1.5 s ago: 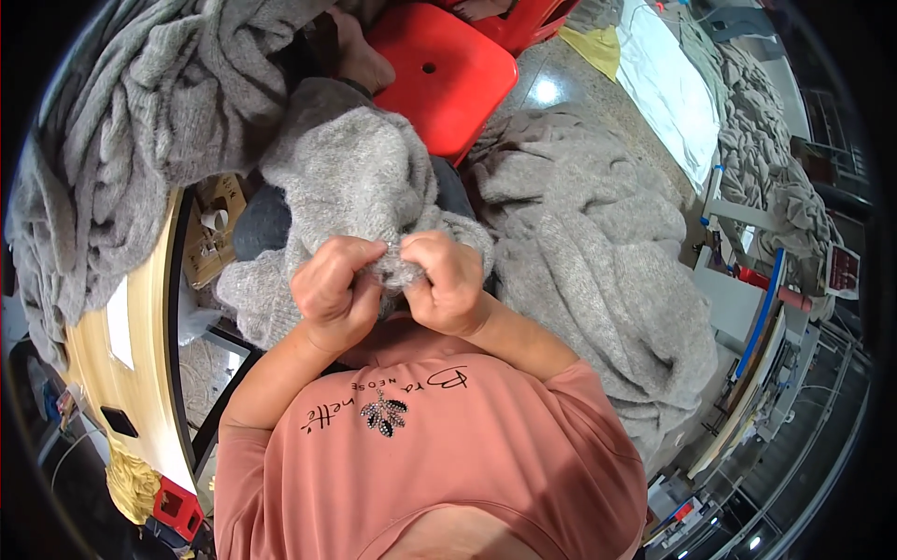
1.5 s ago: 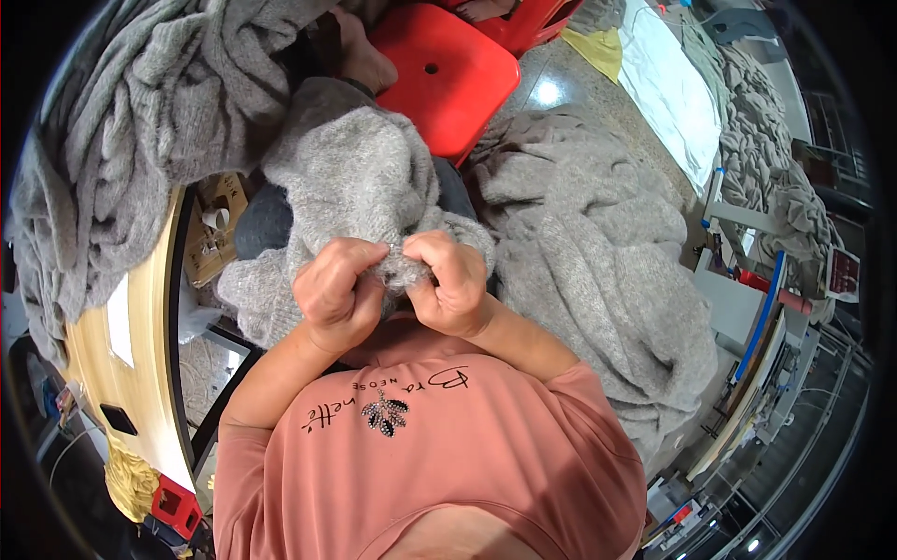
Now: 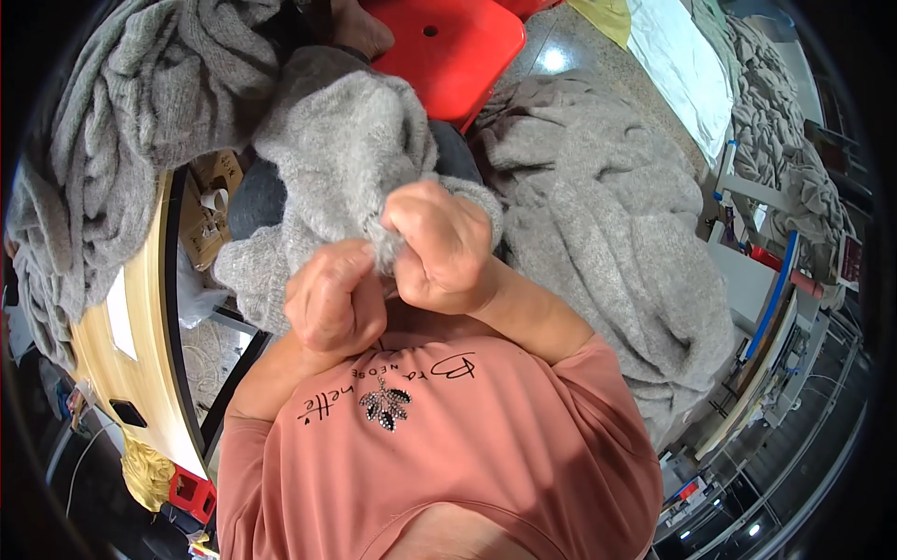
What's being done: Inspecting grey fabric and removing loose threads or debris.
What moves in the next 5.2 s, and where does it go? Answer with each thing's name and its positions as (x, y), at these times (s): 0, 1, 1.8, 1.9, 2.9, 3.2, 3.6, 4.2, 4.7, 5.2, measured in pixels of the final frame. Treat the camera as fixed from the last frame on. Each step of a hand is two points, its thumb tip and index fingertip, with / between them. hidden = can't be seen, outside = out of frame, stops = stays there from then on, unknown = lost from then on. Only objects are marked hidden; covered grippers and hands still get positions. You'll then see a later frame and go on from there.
grey knit sweater: (348, 175) (374, 166) (360, 165) (359, 165) (358, 171) (357, 166) (355, 161) stops
left hand: (359, 257)/(369, 251) (350, 234)/(354, 221) (322, 189)/(323, 199) (312, 186)/(314, 194) (405, 231)/(396, 238) (410, 233)/(407, 244) (404, 233)/(408, 240) (392, 236)/(391, 225) (378, 234)/(393, 225) (380, 236)/(400, 224)
right hand: (420, 234)/(396, 215) (407, 231)/(404, 215) (458, 202)/(446, 187) (467, 195)/(454, 180) (514, 212)/(508, 194) (433, 267)/(425, 266) (432, 249)/(417, 239) (427, 234)/(410, 220) (442, 238)/(420, 221) (432, 230)/(414, 209)

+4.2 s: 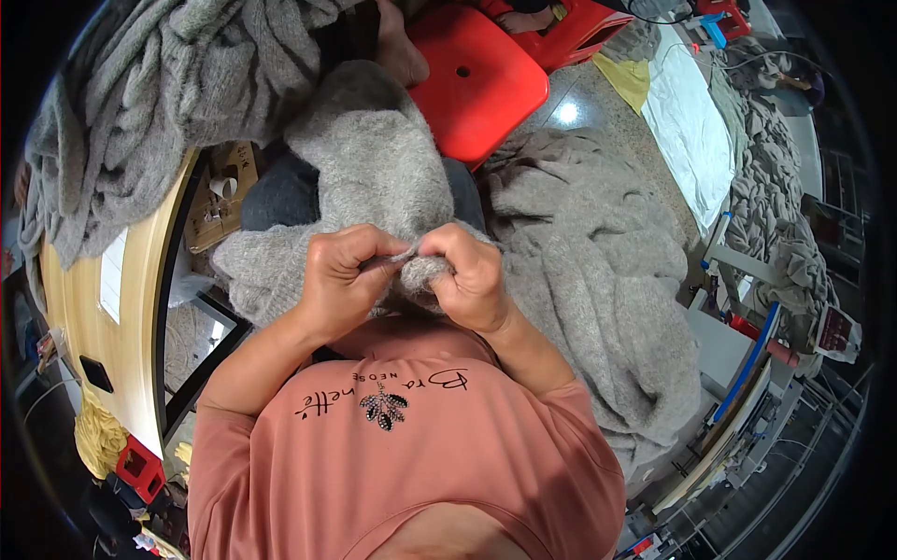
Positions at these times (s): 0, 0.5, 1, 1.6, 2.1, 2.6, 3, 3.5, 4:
grey knit sweater: (381, 185) (381, 184) (378, 186) (375, 190) (387, 188) (412, 209) (411, 191) (403, 177) (399, 175)
left hand: (400, 261)/(402, 251) (388, 257)/(404, 251) (391, 259)/(413, 251) (383, 242)/(383, 232) (367, 248)/(362, 249) (341, 250)/(334, 250) (360, 232)/(346, 232) (385, 252)/(386, 257) (373, 240)/(376, 245)
right hand: (432, 265)/(420, 250) (444, 271)/(428, 252) (437, 263)/(426, 240) (465, 244)/(456, 213) (443, 239)/(449, 215) (616, 328)/(637, 281) (446, 286)/(430, 268) (396, 289)/(393, 285) (391, 271)/(391, 267)

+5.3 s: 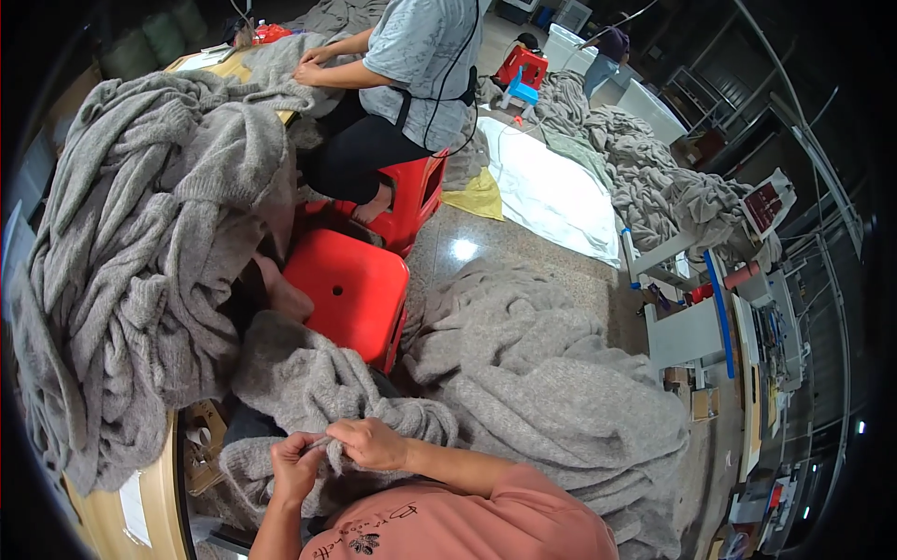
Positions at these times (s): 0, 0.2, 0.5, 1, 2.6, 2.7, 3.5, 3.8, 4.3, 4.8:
grey knit sweater: (322, 395) (325, 393) (322, 394) (323, 393) (317, 403) (311, 404) (333, 429) (318, 417) (323, 432) (360, 416)
left hand: (324, 447)/(324, 441) (326, 444)/(326, 440) (329, 450)/(330, 443) (326, 450)/(330, 443) (365, 412)/(348, 393) (363, 414)/(345, 396) (321, 430)/(308, 427) (333, 461)/(305, 435) (318, 442)/(321, 428) (367, 463)/(358, 433)
right hand: (343, 446)/(335, 439) (346, 443)/(338, 437) (348, 446)/(340, 442) (351, 444)/(347, 442) (362, 496)/(352, 493) (362, 494)/(351, 490) (359, 450)/(356, 419) (348, 455)/(337, 425) (374, 456)/(367, 431) (367, 450)/(371, 443)

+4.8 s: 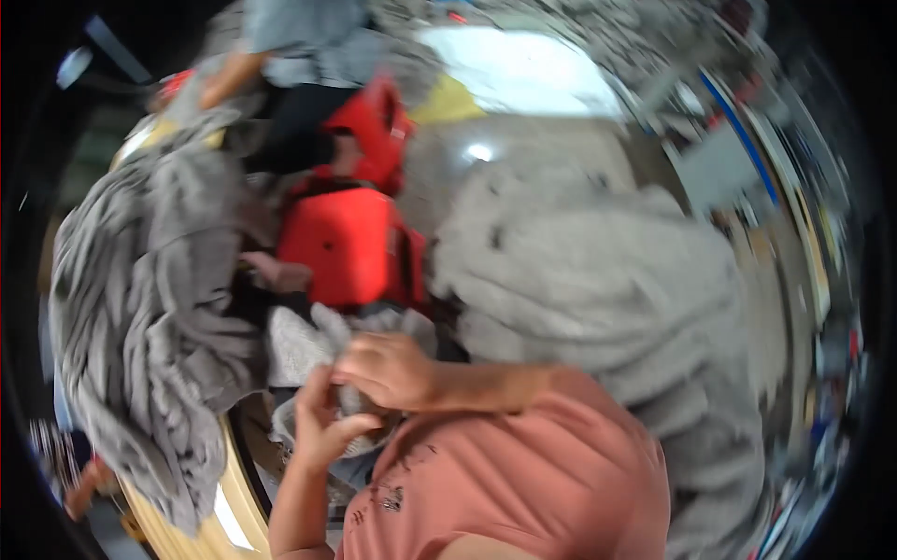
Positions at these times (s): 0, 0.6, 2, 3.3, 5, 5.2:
grey knit sweater: (329, 357) (343, 322) hidden (63, 390) hidden hidden
left hand: (355, 400)/(343, 374) (266, 248)/(250, 215) unknown
right hand: (342, 388)/(342, 379) (335, 476)/(300, 452) (407, 417)/(405, 408) (404, 401)/(401, 389) (358, 370)/(336, 366) (364, 372)/(346, 368)

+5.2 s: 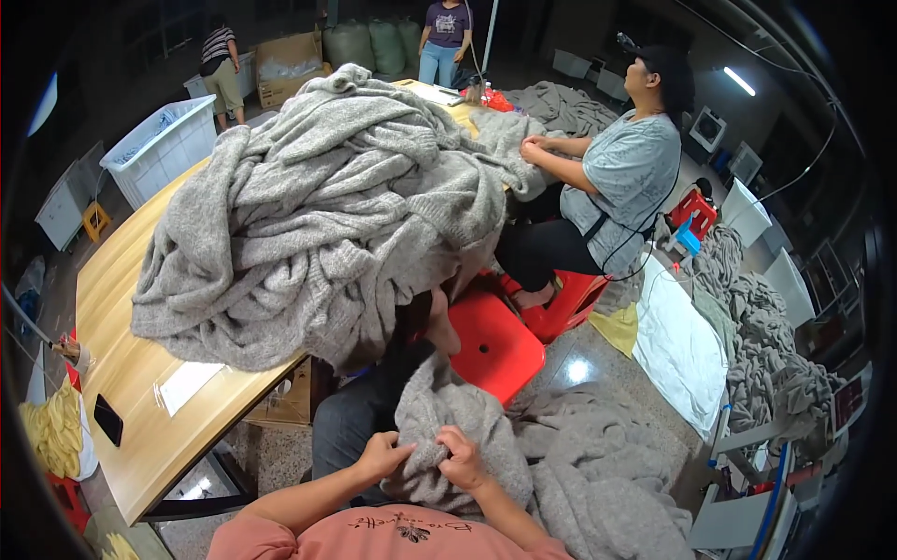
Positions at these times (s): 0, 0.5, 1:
grey knit sweater: (455, 431) (436, 436) (451, 434)
left hand: (409, 442)/(404, 447) (342, 451)/(346, 446) (387, 489)/(390, 488)
right hand: (442, 454)/(438, 440) (409, 481)/(404, 462) (411, 462)/(395, 452)

